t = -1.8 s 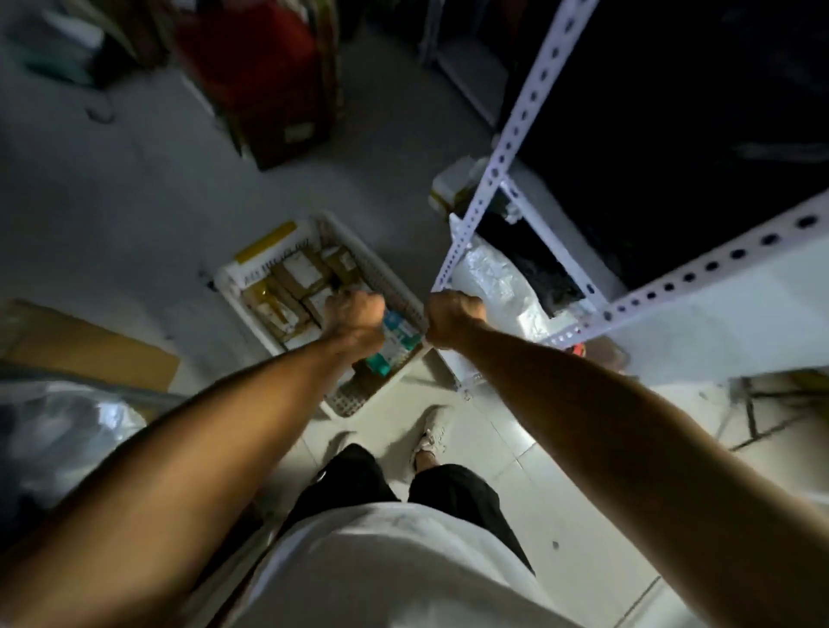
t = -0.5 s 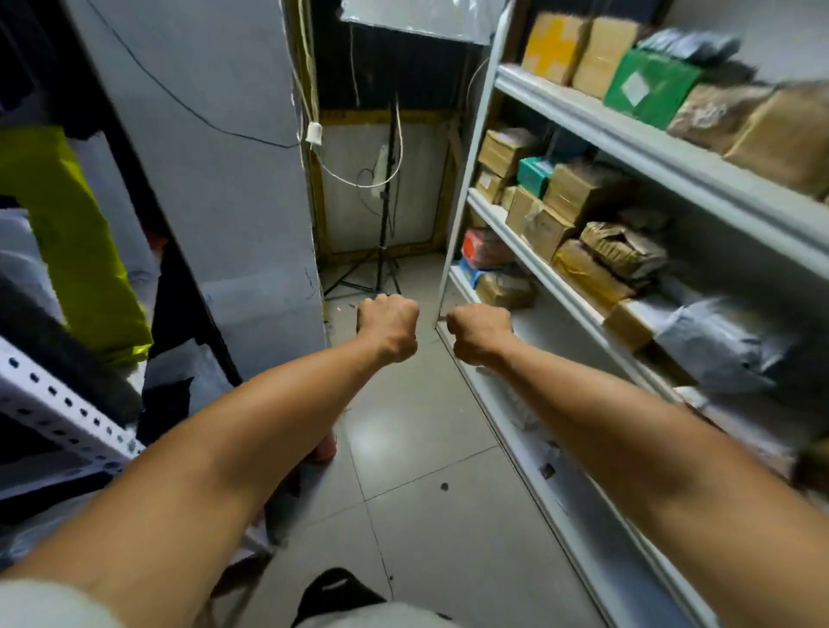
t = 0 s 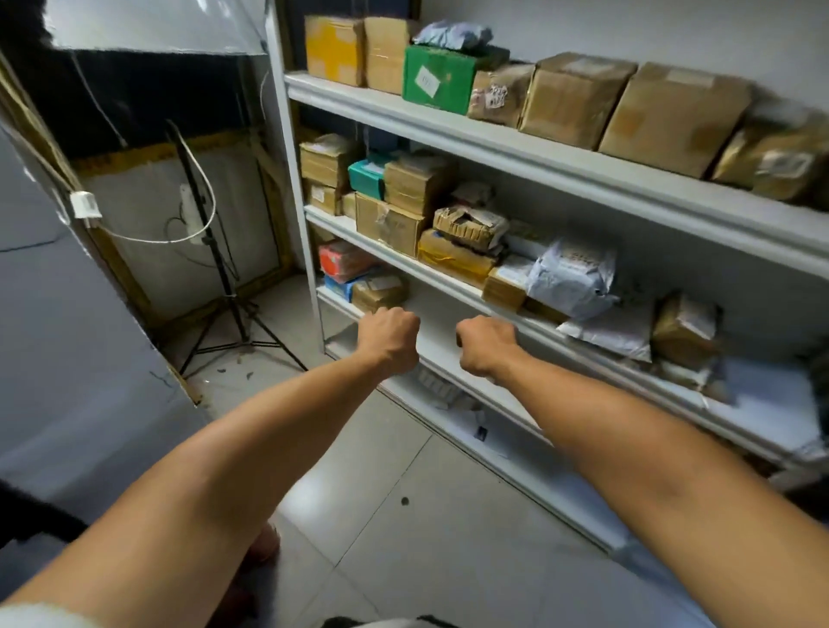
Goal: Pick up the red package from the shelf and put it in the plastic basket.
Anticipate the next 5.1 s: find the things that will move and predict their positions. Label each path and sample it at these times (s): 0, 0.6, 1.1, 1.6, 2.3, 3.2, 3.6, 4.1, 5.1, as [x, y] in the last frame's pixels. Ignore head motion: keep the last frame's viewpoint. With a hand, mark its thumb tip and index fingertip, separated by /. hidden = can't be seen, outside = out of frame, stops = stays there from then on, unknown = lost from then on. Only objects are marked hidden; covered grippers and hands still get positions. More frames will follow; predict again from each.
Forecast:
small cardboard box with 0180 sticker: [378, 291] [378, 291] [378, 291] [378, 291] [379, 288] [375, 324] [362, 347] [355, 340] [327, 336]
left hand: [403, 343]/[407, 334] [367, 333]/[371, 326] [331, 295]/[334, 296] [319, 298]/[323, 297] [361, 297]/[351, 282] [353, 332]/[352, 327] [331, 354]/[339, 330] [325, 344]/[334, 324] [310, 330]/[322, 343]
right hand: [472, 351]/[464, 343] [429, 344]/[424, 341] [389, 305]/[384, 302] [363, 298]/[358, 297] [365, 311]/[375, 292] [385, 314]/[390, 327] [384, 318]/[366, 334] [379, 331]/[363, 345] [346, 312]/[344, 333]

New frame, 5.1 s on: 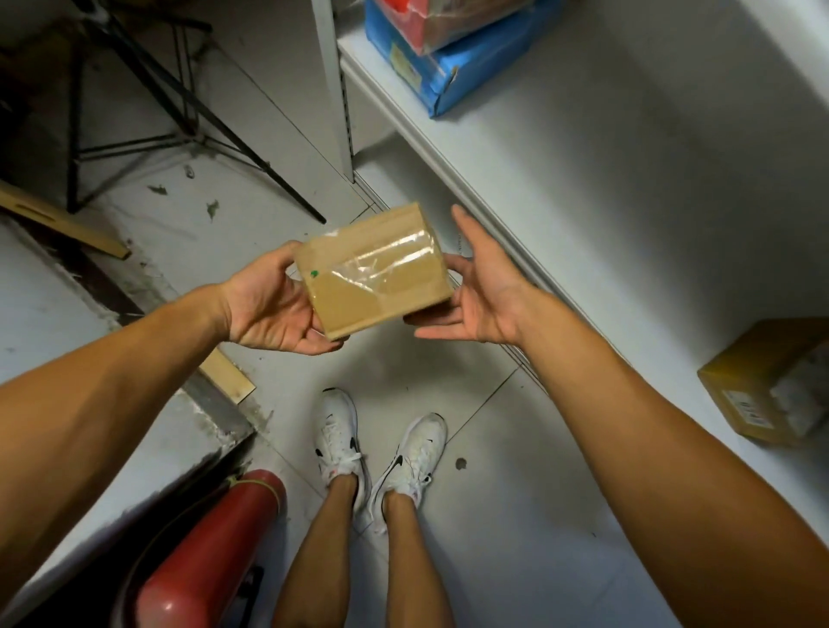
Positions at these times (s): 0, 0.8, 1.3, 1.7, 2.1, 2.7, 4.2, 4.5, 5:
red plastic-wrapped package: [447, 18] [447, 18] [447, 18] outside outside [355, 171] [435, 609] outside outside
small cardboard box with 0180 sticker: [373, 269] [567, 169] [618, 160] [604, 169] [604, 169] [604, 169] [604, 169] [604, 169] hidden
left hand: [322, 250]/[356, 293] [417, 203]/[424, 194] [417, 97]/[407, 80] outside outside [311, 213]/[328, 246] outside/[340, 562] outside outside
right hand: [443, 216]/[423, 261] [559, 213]/[590, 209] [579, 205]/[594, 229] [489, 194]/[494, 191] [497, 53]/[477, 84] [381, 149]/[406, 154] [317, 613]/[312, 560] outside/[296, 618] outside

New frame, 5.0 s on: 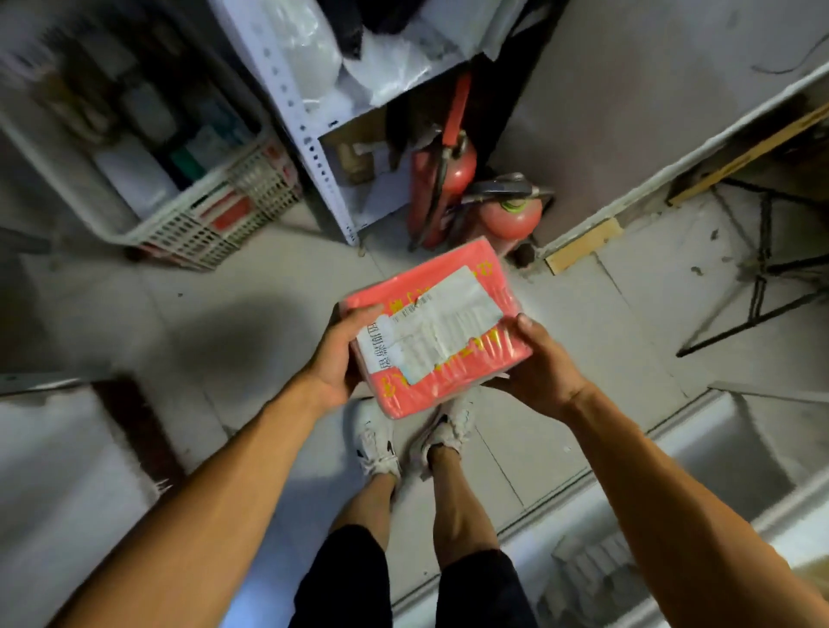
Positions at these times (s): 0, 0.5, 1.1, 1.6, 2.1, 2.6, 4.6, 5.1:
red plastic-wrapped package: [434, 326] [261, 321] [123, 286] [105, 194] [98, 159] [86, 142] [149, 193] [117, 171]
left hand: [385, 311]/[391, 306] [178, 328]/[227, 340] [49, 307]/[111, 306] [10, 201]/[108, 230] [20, 149]/[77, 173] [52, 160]/[65, 153] [146, 220]/[144, 228] outside
right hand: [508, 326]/[479, 320] [298, 255]/[279, 272] [114, 205]/[146, 236] [94, 156]/[145, 191] [90, 124]/[139, 149] [72, 111]/[123, 125] [171, 191]/[184, 176] [27, 35]/[50, 39]

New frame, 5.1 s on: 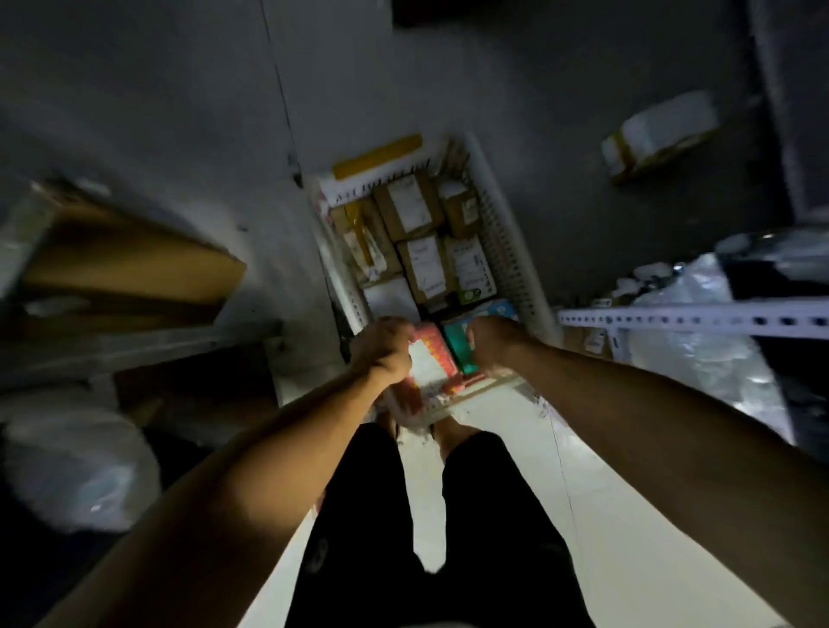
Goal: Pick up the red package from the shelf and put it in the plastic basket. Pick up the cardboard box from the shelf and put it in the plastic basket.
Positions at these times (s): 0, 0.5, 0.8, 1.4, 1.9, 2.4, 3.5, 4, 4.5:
left hand: [405, 350]/[414, 342] [513, 235]/[546, 204] [748, 492]/[766, 466] outside outside outside outside outside outside
right hand: [475, 355]/[474, 338] [644, 315]/[653, 256] [770, 533]/[782, 503] outside outside outside outside outside outside

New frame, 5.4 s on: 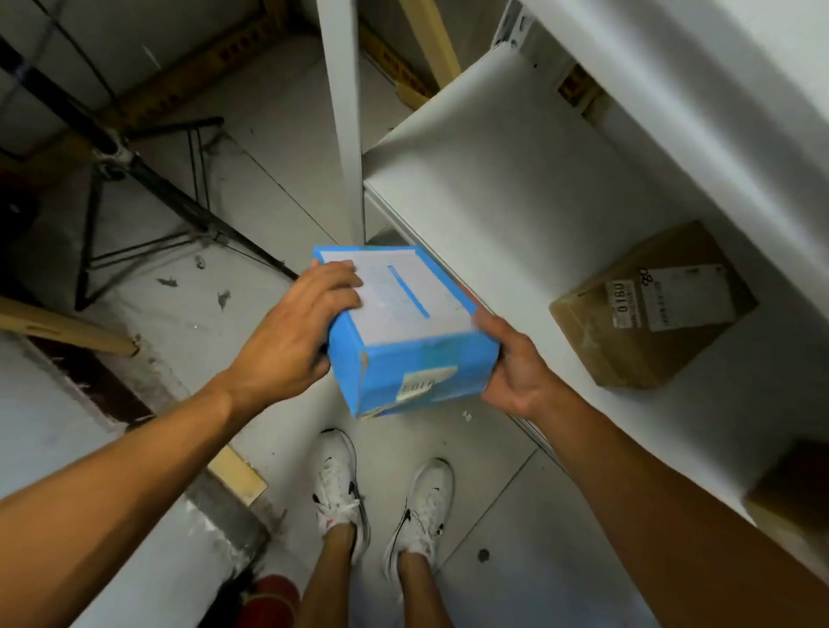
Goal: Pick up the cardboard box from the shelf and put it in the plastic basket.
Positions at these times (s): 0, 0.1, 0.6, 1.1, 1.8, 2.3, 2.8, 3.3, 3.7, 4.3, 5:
blue box: [404, 330] [411, 305] [331, 267] [486, 218] stops
left hand: [349, 337]/[365, 299] [365, 347]/[357, 276] [340, 323]/[350, 334] [409, 168]/[423, 170] unknown
right hand: [471, 321]/[435, 301] [498, 296]/[447, 299] [359, 300]/[392, 256] [464, 294]/[490, 261] outside unknown

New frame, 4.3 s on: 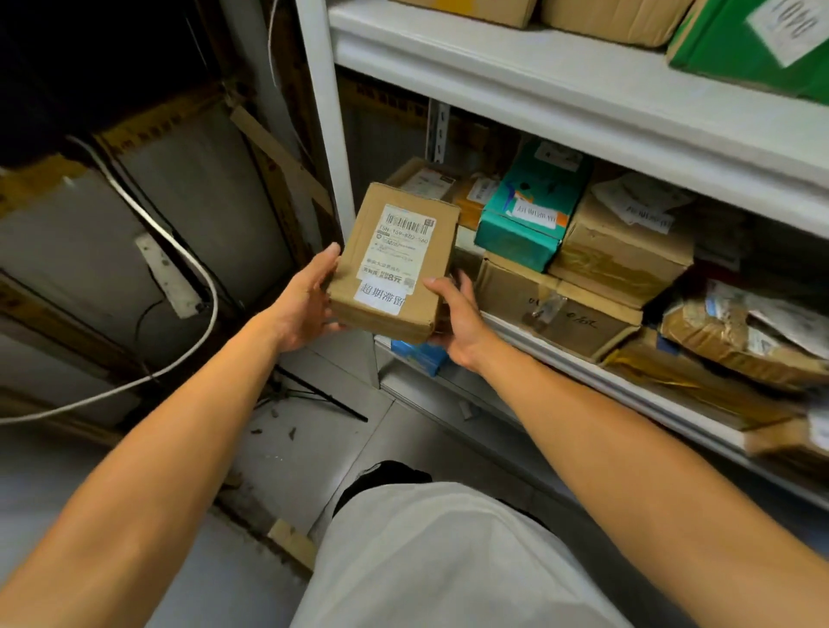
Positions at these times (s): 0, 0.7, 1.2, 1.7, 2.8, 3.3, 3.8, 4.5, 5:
cardboard box with long barcode label: [394, 260] [506, 388] [663, 474] outside hidden hidden hidden outside outside
left hand: [346, 250]/[365, 267] [499, 406]/[475, 359] [655, 480]/[641, 415] outside unknown
right hand: [418, 282]/[440, 268] [539, 412]/[558, 363] [682, 501]/[731, 487] outside unknown

